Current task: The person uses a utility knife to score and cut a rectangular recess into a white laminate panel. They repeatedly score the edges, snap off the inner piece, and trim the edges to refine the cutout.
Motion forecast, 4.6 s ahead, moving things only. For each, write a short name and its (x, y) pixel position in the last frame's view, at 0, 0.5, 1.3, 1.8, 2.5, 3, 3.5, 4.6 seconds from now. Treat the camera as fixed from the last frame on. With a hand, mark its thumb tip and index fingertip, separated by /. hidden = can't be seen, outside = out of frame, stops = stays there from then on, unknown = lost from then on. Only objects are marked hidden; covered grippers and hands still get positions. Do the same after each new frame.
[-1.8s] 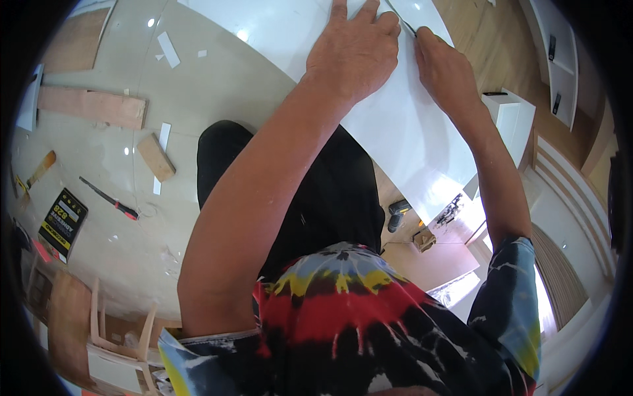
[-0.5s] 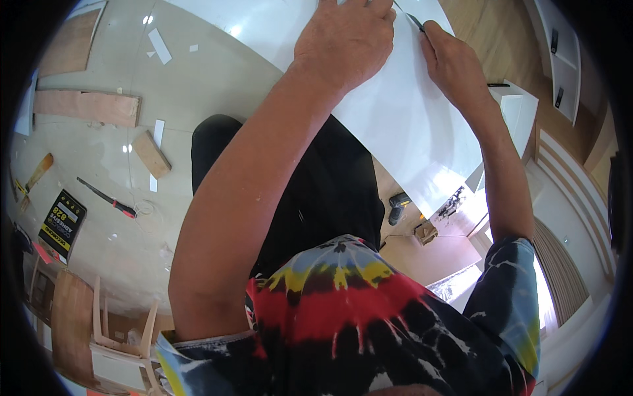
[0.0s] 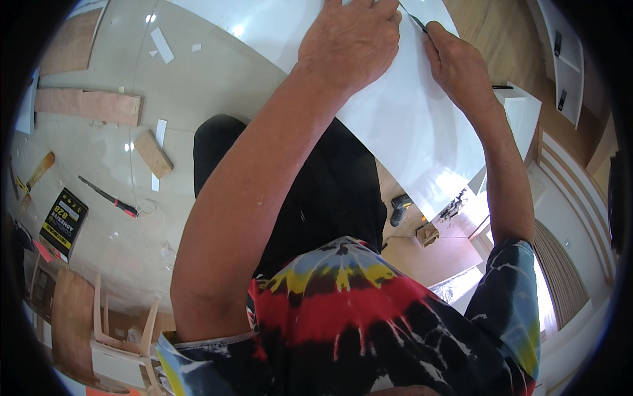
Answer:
left hand: (387, 28)/(386, 15) (386, 29)/(385, 15) (387, 37)/(391, 17) (386, 34)/(389, 19) (394, 44)/(398, 15) (393, 44)/(396, 14) (389, 40)/(394, 14) (389, 37)/(392, 14)

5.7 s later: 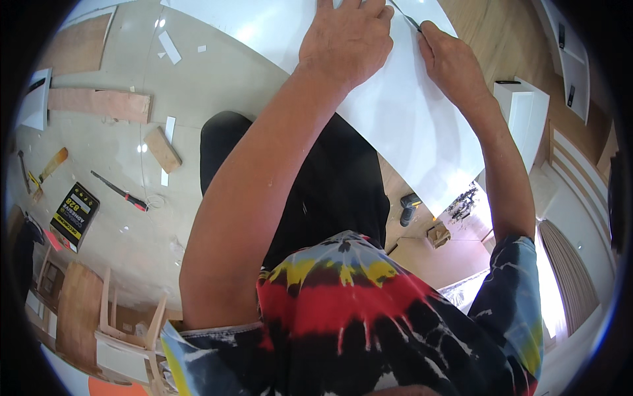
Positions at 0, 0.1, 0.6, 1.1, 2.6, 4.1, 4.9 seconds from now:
left hand: (377, 26)/(378, 5) (378, 28)/(379, 6) (374, 25)/(377, 3) (382, 35)/(386, 13) (389, 43)/(394, 19) stops

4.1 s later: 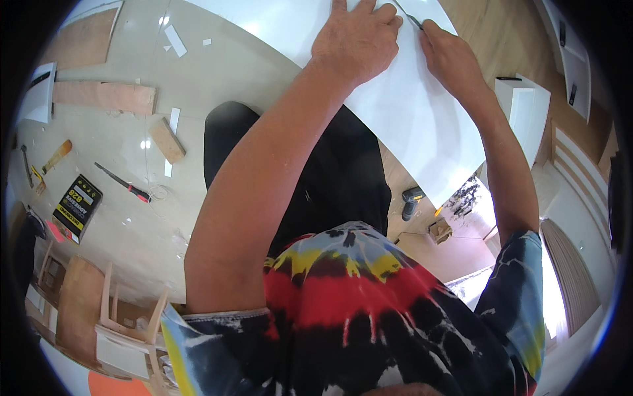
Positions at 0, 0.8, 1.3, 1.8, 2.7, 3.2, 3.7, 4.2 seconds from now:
yellow and black utility knife: (417, 24) (419, 27) (423, 29) (423, 32) (411, 36) (418, 183) (390, 197) (404, 192)
left hand: (388, 37)/(392, 17) (389, 35)/(394, 16) (388, 34)/(392, 17) (388, 33)/(392, 16) (370, 40)/(384, 20) (272, 101)/(260, 78) (265, 162)/(264, 148) (266, 162)/(266, 149)
right hand: (424, 37)/(427, 35) (426, 39)/(431, 40) (428, 41)/(430, 39) (429, 43)/(430, 41) (421, 48)/(422, 46) (425, 164)/(424, 167) (398, 184)/(397, 186) (420, 181)/(419, 179)

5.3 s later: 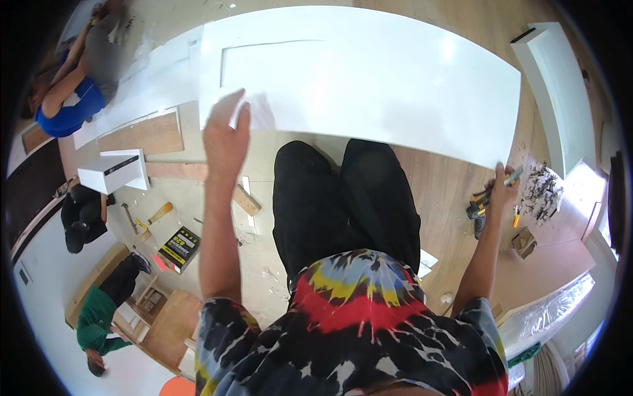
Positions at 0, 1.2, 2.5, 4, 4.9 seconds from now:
yellow and black utility knife: (497, 190) (293, 107) (279, 118) (284, 117) (288, 117)
right hand: (503, 165)/(507, 169) (294, 111)/(300, 106) (293, 125)/(293, 112) (297, 124)/(297, 110) (303, 121)/(300, 111)

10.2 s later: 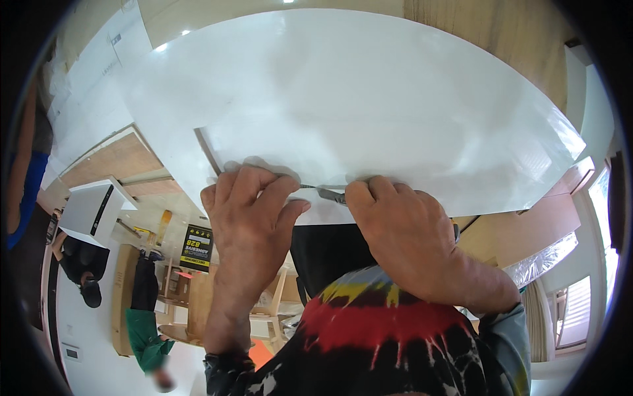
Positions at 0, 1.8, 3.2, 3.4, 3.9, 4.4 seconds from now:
yellow and black utility knife: (339, 198) (447, 189) (445, 181) (449, 185) (467, 159) (454, 160)
left hand: (298, 207)/(290, 187) (205, 164)/(197, 154) (195, 159)/(190, 151) (194, 158)/(190, 149) (166, 112)/(156, 103) (174, 121)/(180, 115)
right hand: (368, 213)/(370, 202) (438, 176)/(434, 191) (433, 166)/(429, 182) (441, 167)/(436, 183) (468, 140)/(450, 150) (461, 151)/(447, 148)

